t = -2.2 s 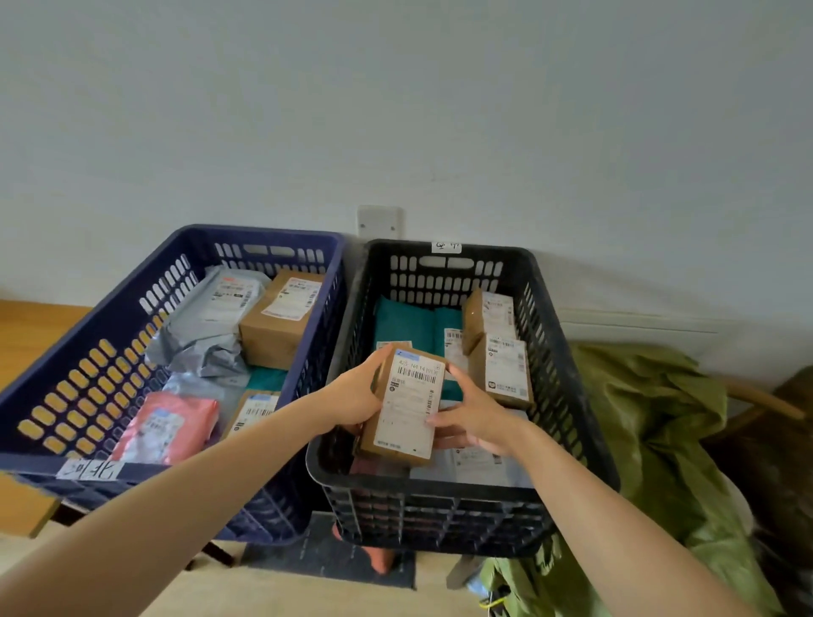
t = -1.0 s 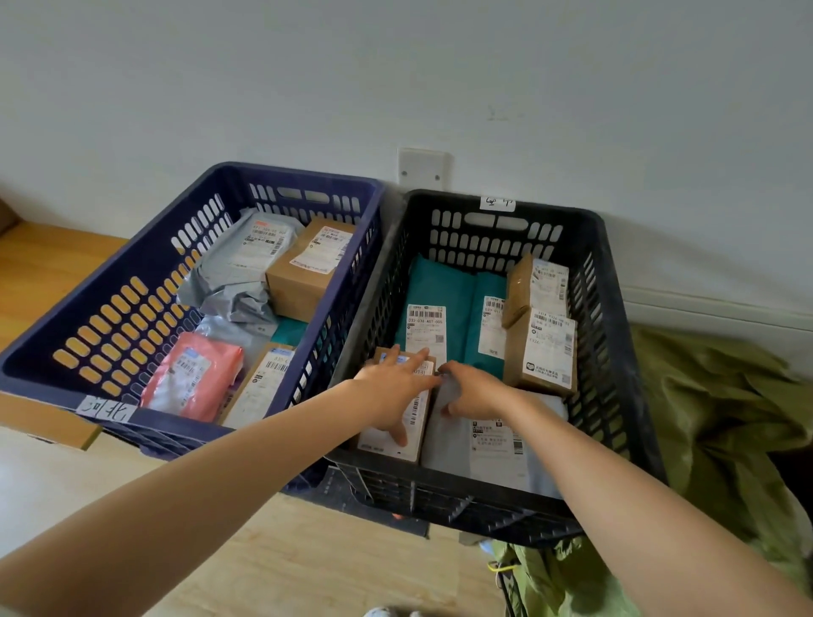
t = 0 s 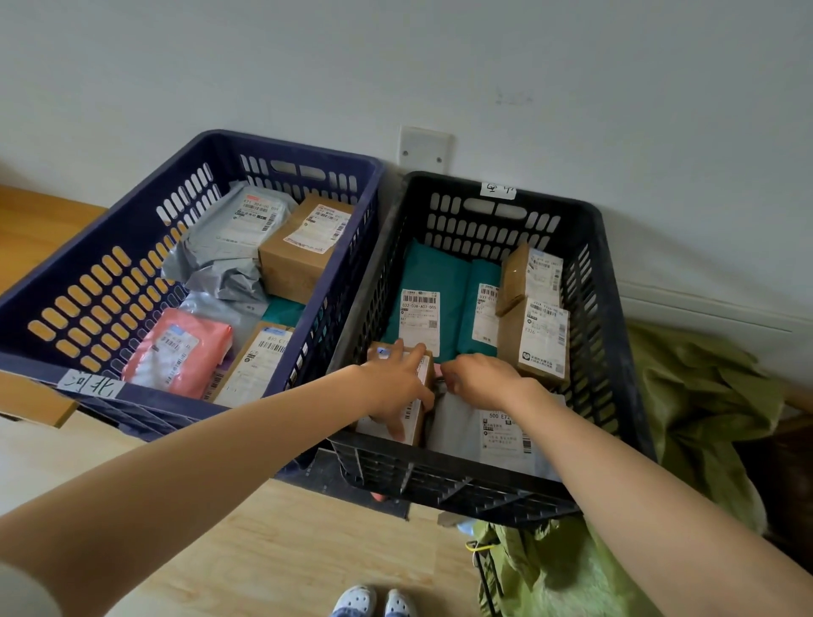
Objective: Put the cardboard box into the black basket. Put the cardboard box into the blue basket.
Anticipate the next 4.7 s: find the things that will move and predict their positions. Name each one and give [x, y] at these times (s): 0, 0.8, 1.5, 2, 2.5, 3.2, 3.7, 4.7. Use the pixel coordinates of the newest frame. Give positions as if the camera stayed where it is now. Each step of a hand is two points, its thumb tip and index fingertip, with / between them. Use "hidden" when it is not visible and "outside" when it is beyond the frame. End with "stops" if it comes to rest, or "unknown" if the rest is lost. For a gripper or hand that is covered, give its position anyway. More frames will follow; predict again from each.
left hand: [401, 434]/[431, 401] [393, 425]/[425, 386] [408, 367]/[425, 346] [260, 264]/[275, 224] outside outside outside outside
right hand: [454, 381]/[451, 387] [448, 404]/[415, 362] [435, 358]/[423, 314] [322, 262]/[320, 224] outside outside outside outside

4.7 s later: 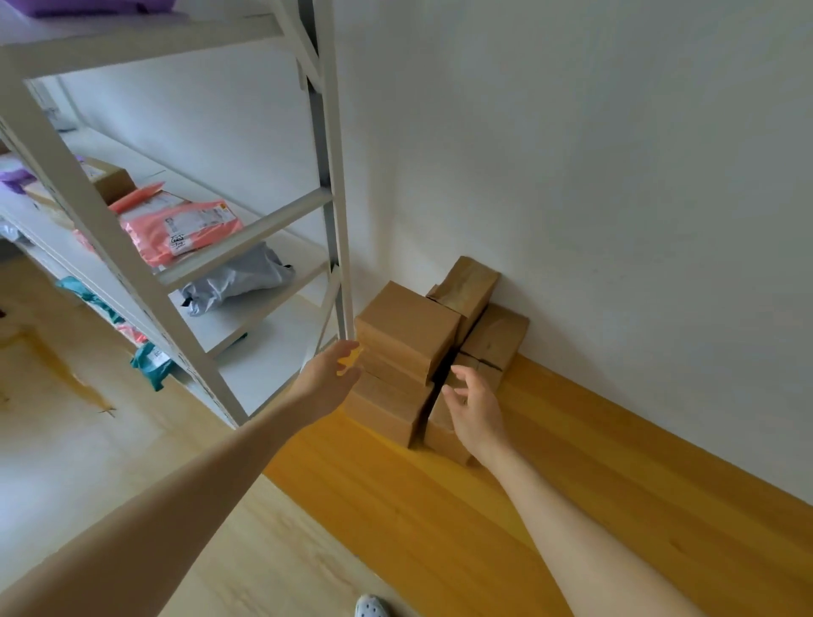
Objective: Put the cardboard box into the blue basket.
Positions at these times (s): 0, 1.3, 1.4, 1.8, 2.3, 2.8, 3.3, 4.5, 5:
wide cardboard box with white label: [406, 331] [404, 323] [410, 321] [459, 315] [520, 314] [523, 308] [539, 275] [589, 343] outside
left hand: [359, 359]/[357, 336] [363, 288]/[369, 298] [368, 283]/[370, 296] [402, 267]/[417, 279] [458, 258]/[468, 272] [479, 254]/[495, 254] [510, 275]/[505, 165] [524, 329]/[558, 279] [776, 611]/outside
right hand: [447, 381]/[451, 361] [395, 356]/[419, 342] [395, 357]/[421, 339] [442, 342]/[493, 344] [557, 339]/[576, 351] [576, 334]/[592, 338] [529, 323]/[573, 320] [581, 387]/[637, 366] outside

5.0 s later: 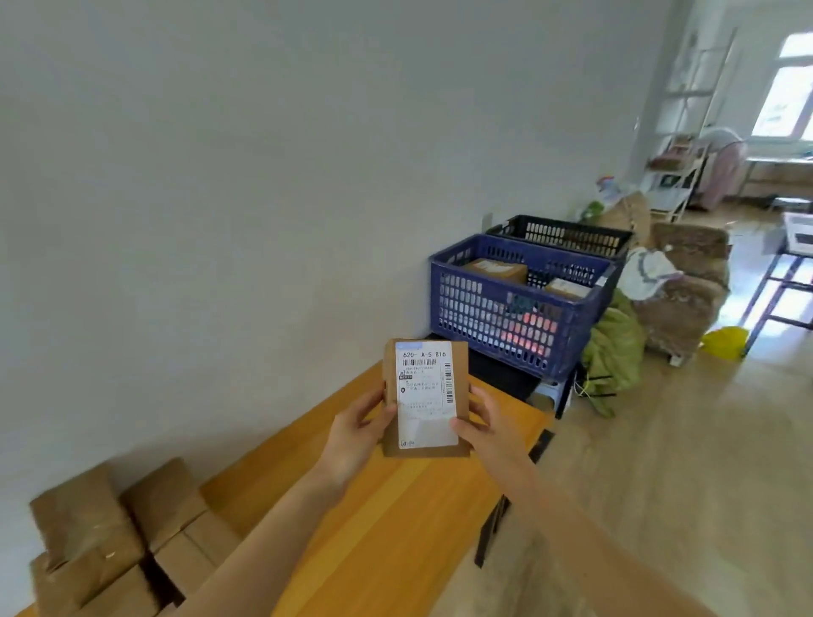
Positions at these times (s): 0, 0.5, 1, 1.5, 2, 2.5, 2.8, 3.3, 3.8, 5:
wide cardboard box with white label: [426, 397] [609, 340] [647, 282] [623, 233] [588, 240] [574, 265] [570, 280] [566, 293] [568, 294] [576, 285]
left hand: [394, 399]/[394, 376] [564, 343]/[557, 328] [606, 285]/[610, 274] [592, 246]/[590, 233] [560, 259]/[547, 236] [556, 282]/[528, 260] [555, 293]/[525, 276] [553, 309]/[523, 296] [560, 308]/[527, 302] [536, 259]/[519, 252]
right hand: [447, 417]/[458, 380] [610, 364]/[612, 335] [648, 303]/[643, 285] [627, 246]/[618, 239] [577, 253]/[567, 248] [560, 275]/[538, 259] [557, 282]/[538, 278] [557, 294]/[537, 288] [565, 304]/[536, 290] [536, 260]/[521, 254]

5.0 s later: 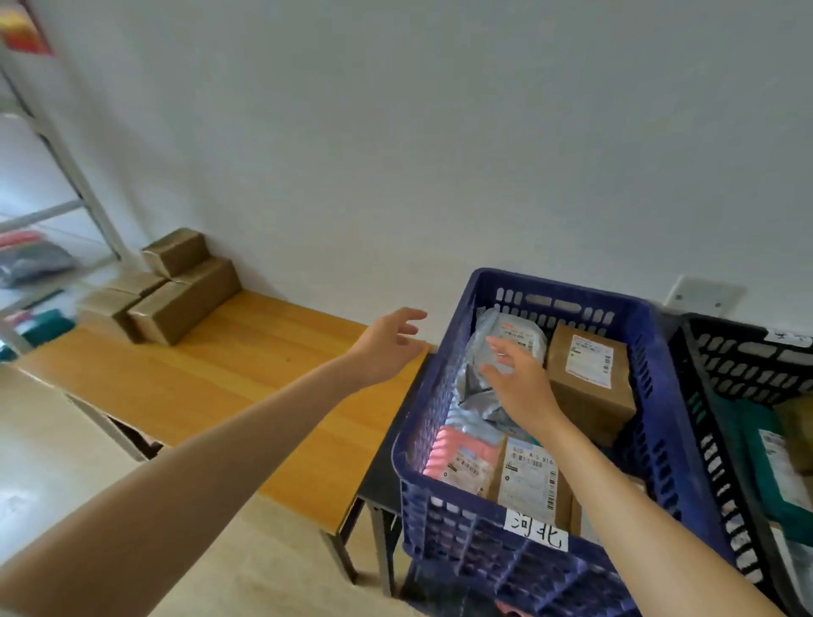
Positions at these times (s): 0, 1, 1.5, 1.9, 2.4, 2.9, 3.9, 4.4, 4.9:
cardboard box with white and blue label: [109, 314] [109, 314] [109, 314] [109, 314] [109, 314] [111, 308] [91, 282] [93, 261] [97, 239]
left hand: [423, 339]/[424, 311] [64, 311]/[72, 292] [61, 282]/[68, 269] [75, 278]/[82, 267] [85, 289]/[97, 281] [85, 297]/[95, 285] [57, 264]/[68, 269] [46, 235]/[65, 242] [45, 213]/[77, 224]
right hand: [481, 361]/[485, 335] [149, 312]/[158, 298] [139, 275]/[146, 265] [143, 284]/[149, 277] [131, 298]/[138, 293] [110, 302]/[126, 297] [91, 291]/[118, 272] [100, 264]/[124, 251] [97, 233]/[126, 239]

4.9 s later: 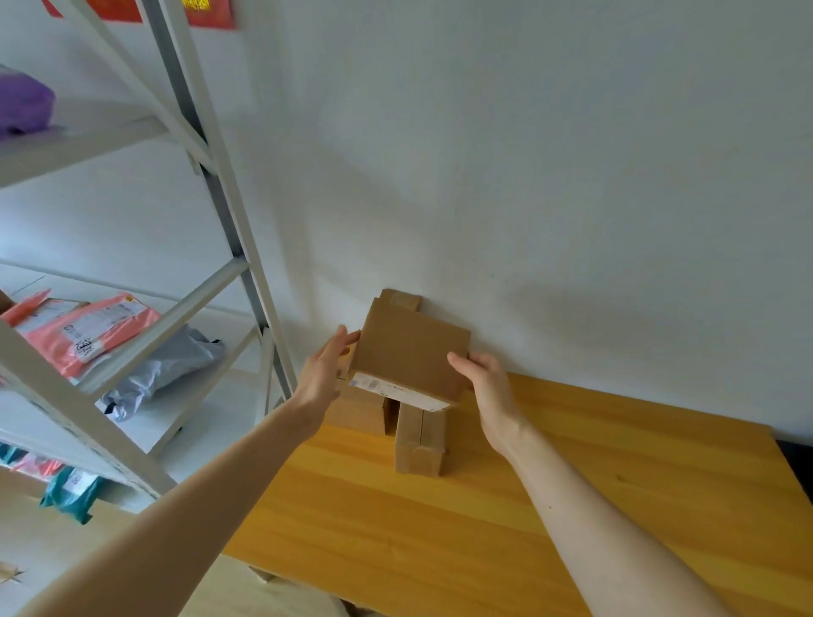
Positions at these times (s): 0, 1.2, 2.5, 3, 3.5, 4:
cardboard box with white and blue label: [409, 355] [397, 292] [486, 379] [753, 594] outside hidden
left hand: [341, 325]/[362, 330] [366, 302]/[363, 278] [440, 383]/[449, 352] [688, 572]/[703, 535] outside unknown
right hand: [444, 353]/[454, 350] [398, 301]/[419, 275] [489, 417]/[519, 378] outside unknown

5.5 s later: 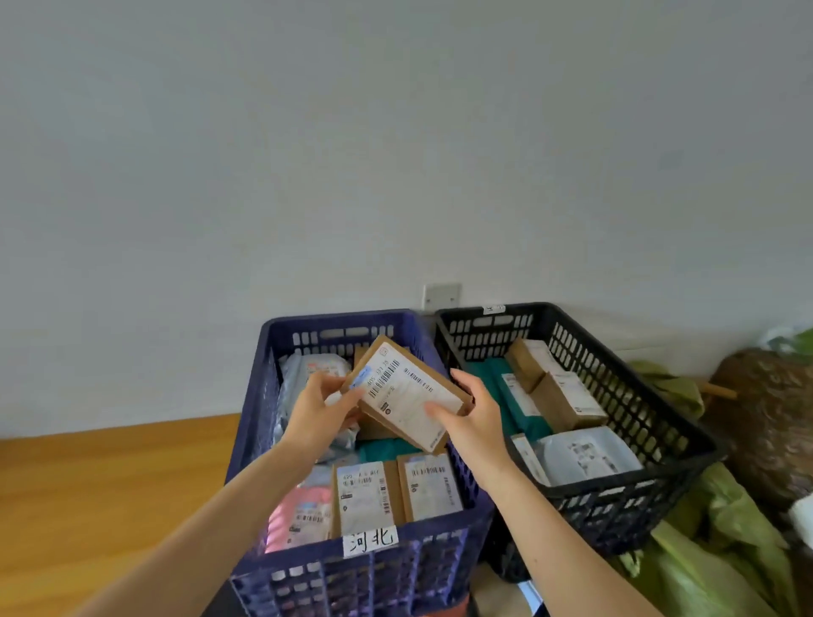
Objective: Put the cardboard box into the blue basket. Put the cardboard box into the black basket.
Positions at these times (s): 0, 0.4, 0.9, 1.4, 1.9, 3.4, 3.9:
cardboard box with white and blue label: [406, 393] [382, 399] [384, 414] [388, 417] [397, 414] stops
left hand: [360, 388]/[348, 386] [349, 404]/[343, 393] [350, 413]/[349, 411] [358, 416]/[361, 422] [375, 434]/[385, 399] [293, 400]/[293, 377] [75, 472]/[71, 441]
right hand: [426, 402]/[448, 365] [405, 388]/[421, 360] [400, 395]/[411, 374] [406, 396]/[414, 382] [401, 429]/[398, 395] [338, 406]/[330, 379] [151, 436]/[133, 410]

